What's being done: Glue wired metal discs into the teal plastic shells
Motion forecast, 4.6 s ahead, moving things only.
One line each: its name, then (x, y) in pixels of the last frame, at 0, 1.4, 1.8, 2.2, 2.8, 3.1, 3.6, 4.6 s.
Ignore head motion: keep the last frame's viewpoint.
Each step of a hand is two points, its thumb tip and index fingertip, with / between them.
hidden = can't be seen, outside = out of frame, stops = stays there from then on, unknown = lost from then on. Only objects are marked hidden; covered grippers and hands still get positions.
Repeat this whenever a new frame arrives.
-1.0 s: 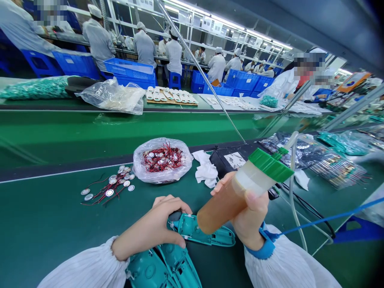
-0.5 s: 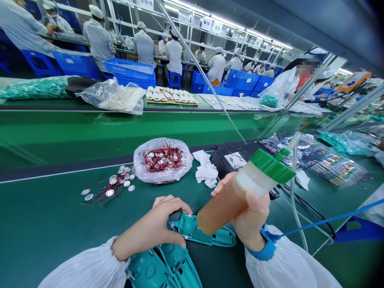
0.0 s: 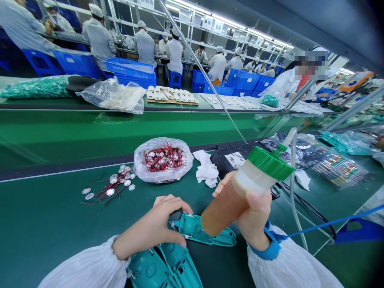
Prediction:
glue syringe with green cap: (244, 193) (243, 195) (240, 193) (239, 193) (247, 196) (250, 199) (250, 199) (251, 188)
right hand: (246, 190)/(232, 184) (241, 203)/(226, 184) (241, 190)/(228, 187) (240, 190)/(226, 187) (244, 209)/(234, 185) (249, 218)/(237, 197) (253, 215)/(238, 181) (263, 189)/(241, 172)

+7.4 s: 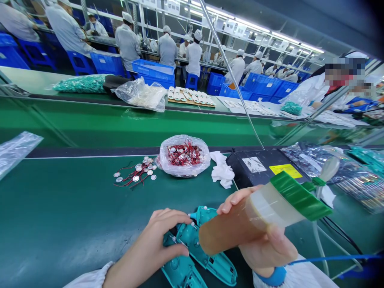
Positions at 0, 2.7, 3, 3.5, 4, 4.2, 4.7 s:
glue syringe with green cap: (259, 213) (255, 221) (243, 213) (245, 209) (243, 209) (244, 211) (254, 212)
right hand: (276, 227)/(254, 197) (242, 250)/(233, 206) (242, 219)/(226, 198) (244, 215)/(226, 198) (249, 214)/(230, 194) (250, 215)/(232, 199) (255, 228)/(240, 204)

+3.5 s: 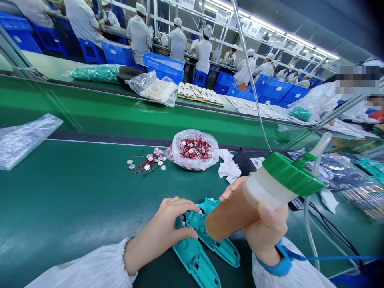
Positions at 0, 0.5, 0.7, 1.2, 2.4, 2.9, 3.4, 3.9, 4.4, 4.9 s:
glue syringe with green cap: (260, 197) (258, 196) (260, 198) (270, 198) (304, 189) (279, 207) (265, 210) (263, 209) (262, 210) (261, 207)
teal plastic shell: (212, 238) (213, 238) (213, 237) (213, 236) (211, 225) stops
teal plastic shell: (196, 259) (196, 259) (196, 259) (196, 259) (198, 254) (206, 249) stops
left hand: (197, 240)/(202, 213) (198, 239)/(203, 213) (197, 239)/(202, 213) (198, 240)/(202, 214) (172, 253)/(185, 223) (190, 254)/(193, 224) stops
right hand: (259, 202)/(242, 186) (265, 200)/(245, 183) (265, 201)/(247, 188) (272, 211)/(256, 191) (334, 186)/(300, 172) (307, 209)/(275, 184) (279, 218)/(255, 188) (276, 217)/(251, 188) (274, 219)/(250, 190) (269, 214)/(252, 184)

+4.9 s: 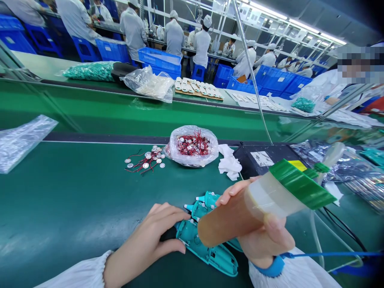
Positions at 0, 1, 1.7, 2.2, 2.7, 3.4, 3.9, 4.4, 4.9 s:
glue syringe with green cap: (261, 205) (271, 213) hidden hidden (262, 208) (258, 204) (261, 205) (256, 204) (257, 202)
right hand: (269, 213)/(251, 180) (275, 230)/(262, 187) unknown

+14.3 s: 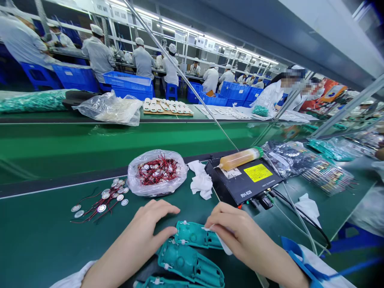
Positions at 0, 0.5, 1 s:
small white tissue: (221, 240) (197, 235) (196, 236)
left hand: (173, 227)/(181, 215) (177, 247)/(188, 221) (177, 249)/(188, 223)
right hand: (214, 224)/(206, 234) (204, 231)/(199, 239) (201, 230)/(197, 238)

